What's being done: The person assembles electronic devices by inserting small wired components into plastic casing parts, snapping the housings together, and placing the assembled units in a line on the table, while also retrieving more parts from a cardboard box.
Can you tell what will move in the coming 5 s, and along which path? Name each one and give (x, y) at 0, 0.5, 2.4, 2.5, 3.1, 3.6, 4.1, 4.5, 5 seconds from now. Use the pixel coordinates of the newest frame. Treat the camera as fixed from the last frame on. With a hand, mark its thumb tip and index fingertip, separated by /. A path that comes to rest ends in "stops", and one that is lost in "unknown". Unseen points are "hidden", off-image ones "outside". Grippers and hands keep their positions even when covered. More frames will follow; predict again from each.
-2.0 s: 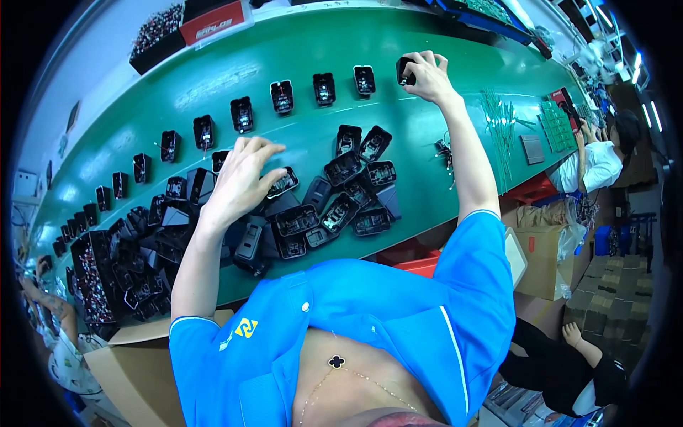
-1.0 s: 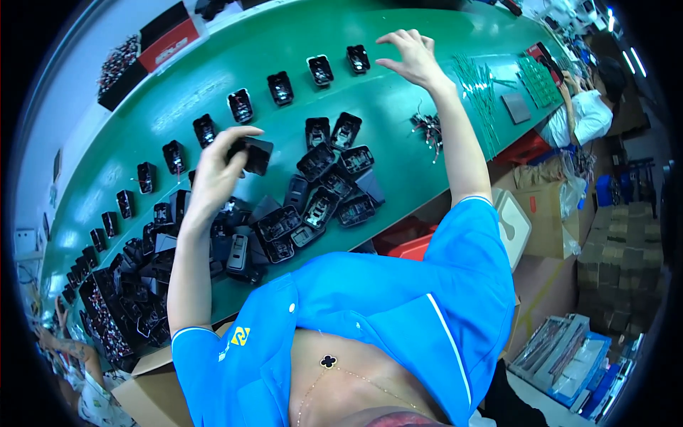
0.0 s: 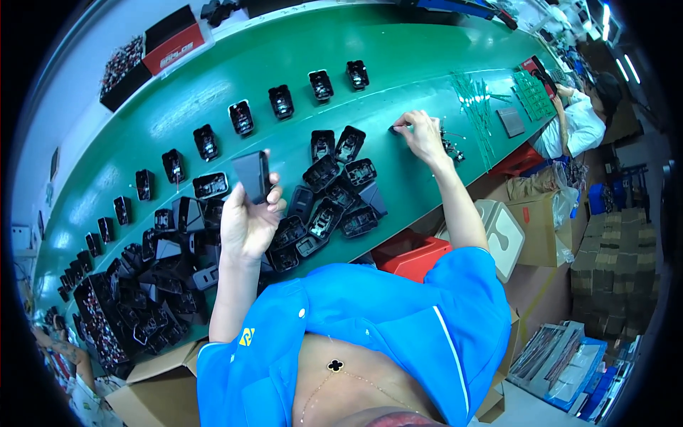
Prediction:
black plastic casing: (252, 176) (278, 169) (387, 65) (392, 65) (383, 71) stops
black plastic casing: (210, 186) (210, 186) (210, 186) (210, 186) (237, 170) (287, 162) (268, 164) (270, 162) (292, 163)
small wired component: (394, 129) (348, 127) hidden hidden hidden hidden hidden hidden hidden
small wired component: hidden hidden hidden hidden hidden (427, 127) (430, 103) (445, 108) (365, 136)
left hand: (249, 176)/(269, 154) (265, 163)/(278, 139) (243, 167)/(238, 142) (226, 174)/(225, 154) (219, 170)/(226, 158) (267, 163)/(271, 139) (260, 171)/(266, 155) (260, 167)/(269, 144) (281, 165)/(298, 149)
right hand: (397, 128)/(400, 127) (350, 134)/(355, 130) (377, 88)/(382, 77) (389, 82)/(392, 71) (402, 87)/(405, 75) (427, 131)/(429, 126) (433, 110)/(434, 106) (451, 110)/(451, 105) (369, 139)/(371, 127)

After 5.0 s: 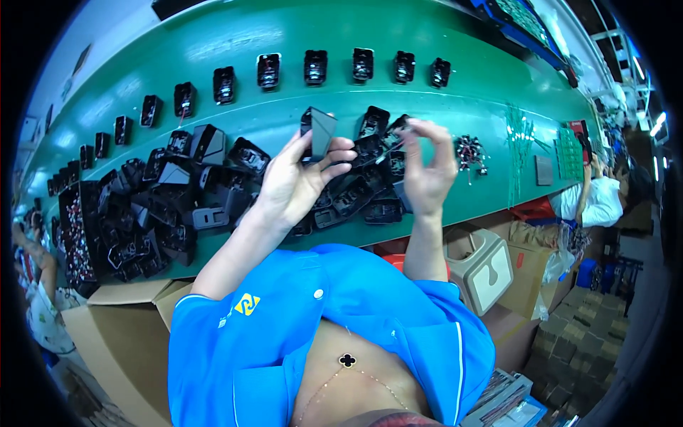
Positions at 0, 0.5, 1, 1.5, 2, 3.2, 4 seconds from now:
black plastic casing: (317, 133) (326, 133) (336, 134) (343, 125) (371, 128) (458, 81) (458, 81)
black plastic casing: (374, 122) hidden hidden hidden hidden (377, 120) (324, 109)
small wired component: (402, 132) (338, 155) (341, 151) hidden hidden hidden hidden
left hand: (304, 131)/(328, 120) (300, 119)/(323, 95) (317, 135)/(330, 114) (339, 142)/(332, 115) (357, 159)/(355, 118) (369, 119)/(365, 103) (318, 99)/(330, 93)
right hand: (405, 136)/(412, 126) (331, 157)/(335, 150) (339, 153)/(340, 149) (342, 149)/(344, 143) (356, 152)/(360, 147) (487, 118)/(494, 110) (491, 164)/(494, 159)

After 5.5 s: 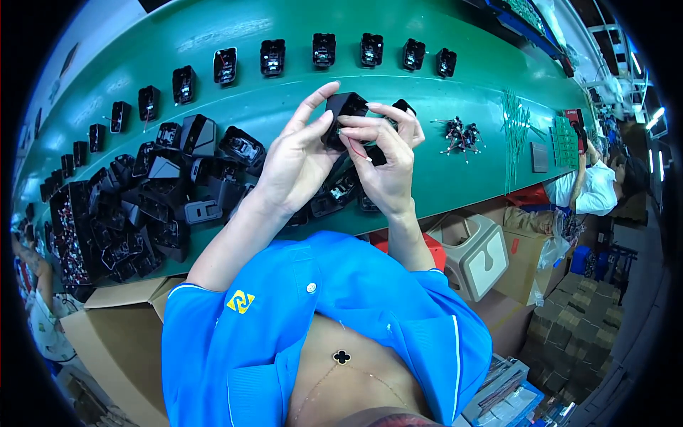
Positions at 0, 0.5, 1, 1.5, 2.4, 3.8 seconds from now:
black plastic casing: (345, 120) (375, 121) (444, 65) (470, 68) (464, 65) (464, 65)
black plastic casing: (390, 116) (390, 116) (390, 116) (390, 116) (401, 94) (352, 104)
small wired component: hidden hidden hidden hidden (472, 129) (481, 117)
left hand: (330, 115)/(341, 89) (362, 150)/(364, 105) (369, 110)/(366, 89) (371, 118)/(369, 98) (397, 87)/(399, 87) (340, 99)/(355, 93)
right hand: (346, 142)/(343, 139) (361, 138)/(368, 139) (427, 89)/(437, 78) (466, 81)/(465, 74) (473, 130)/(475, 130) (483, 114)/(484, 116)

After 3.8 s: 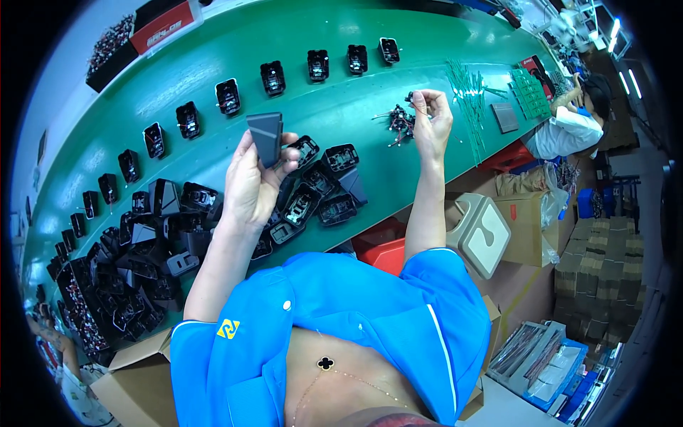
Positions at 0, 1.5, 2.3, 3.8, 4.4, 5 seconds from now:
black plastic casing: (266, 138) (285, 131) (316, 135) (408, 50) stops
black plastic casing: (302, 153) hidden hidden (310, 148) (301, 109) (318, 130)
small wired component: (411, 98) (290, 143) hidden hidden hidden hidden
small wired component: hidden (445, 130) (445, 130) (445, 130) (441, 131) (408, 113)
left hand: (254, 137)/(269, 126) (252, 124)/(268, 97) (310, 165)/(299, 120) (299, 144)/(304, 133) (291, 113)/(307, 108) (294, 120)/(306, 96)
right hand: (412, 95)/(415, 96) (292, 156)/(294, 148) (306, 149)/(308, 142) (424, 63)/(427, 51) (440, 136)/(444, 132) (404, 123)/(407, 119)

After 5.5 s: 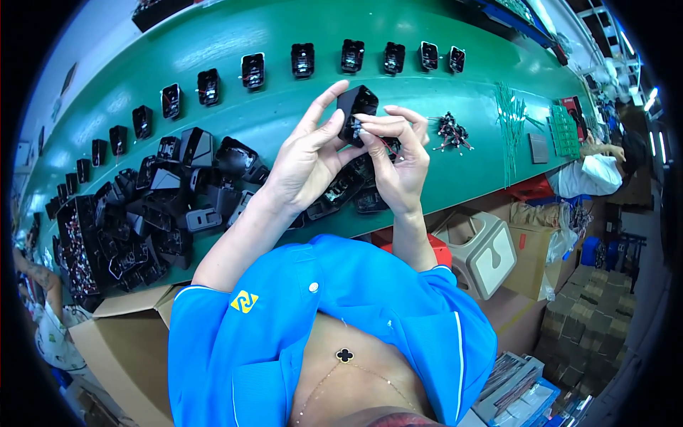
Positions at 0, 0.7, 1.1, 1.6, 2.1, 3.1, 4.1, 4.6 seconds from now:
black plastic casing: (357, 113) (389, 110) (375, 100) (371, 100) (393, 115) (472, 63) (445, 62) (445, 62)
small wired component: (359, 128) (369, 121) (375, 117) (370, 116) hidden hidden hidden hidden
left hand: (339, 115)/(348, 86) (370, 125)/(366, 97) (361, 117)/(360, 91) (355, 109)/(358, 89) (382, 138)/(381, 95) (277, 242)/(251, 222) (312, 208)/(296, 174) (153, 333)/(147, 332)
right hand: (359, 136)/(364, 134) (369, 135)/(379, 134) (368, 123)/(371, 126) (367, 126)/(372, 120) (379, 126)/(385, 114) (469, 76)/(471, 68) (355, 193)/(362, 144) (255, 346)/(164, 261)

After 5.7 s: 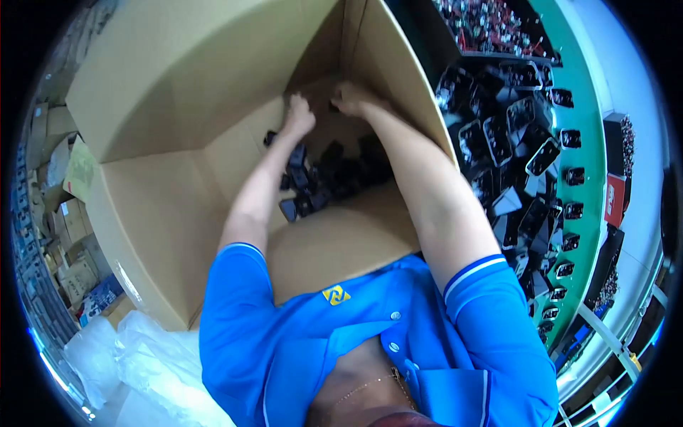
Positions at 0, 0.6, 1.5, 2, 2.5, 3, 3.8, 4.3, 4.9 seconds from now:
bunch of black plastic casings: (326, 171) (307, 178) (322, 168) (278, 88) (497, 26) (560, 325) (513, 296) (502, 281) (502, 281)
left hand: (323, 104)/(318, 92) (277, 149)/(269, 143) (313, 146)/(331, 158) (261, 61)/(276, 67) (590, 60)/outside (564, 349)/(587, 317) (515, 327)/(536, 318) (530, 325)/(548, 311) (577, 246)/(588, 223)
right hand: (345, 96)/(348, 96) (335, 148)/(345, 142) (293, 151)/(306, 138) (244, 66)/(257, 57) (536, 22)/outside (559, 345)/(571, 333) (526, 342)/(535, 336) (526, 334)/(529, 331) (533, 313)/(537, 307)

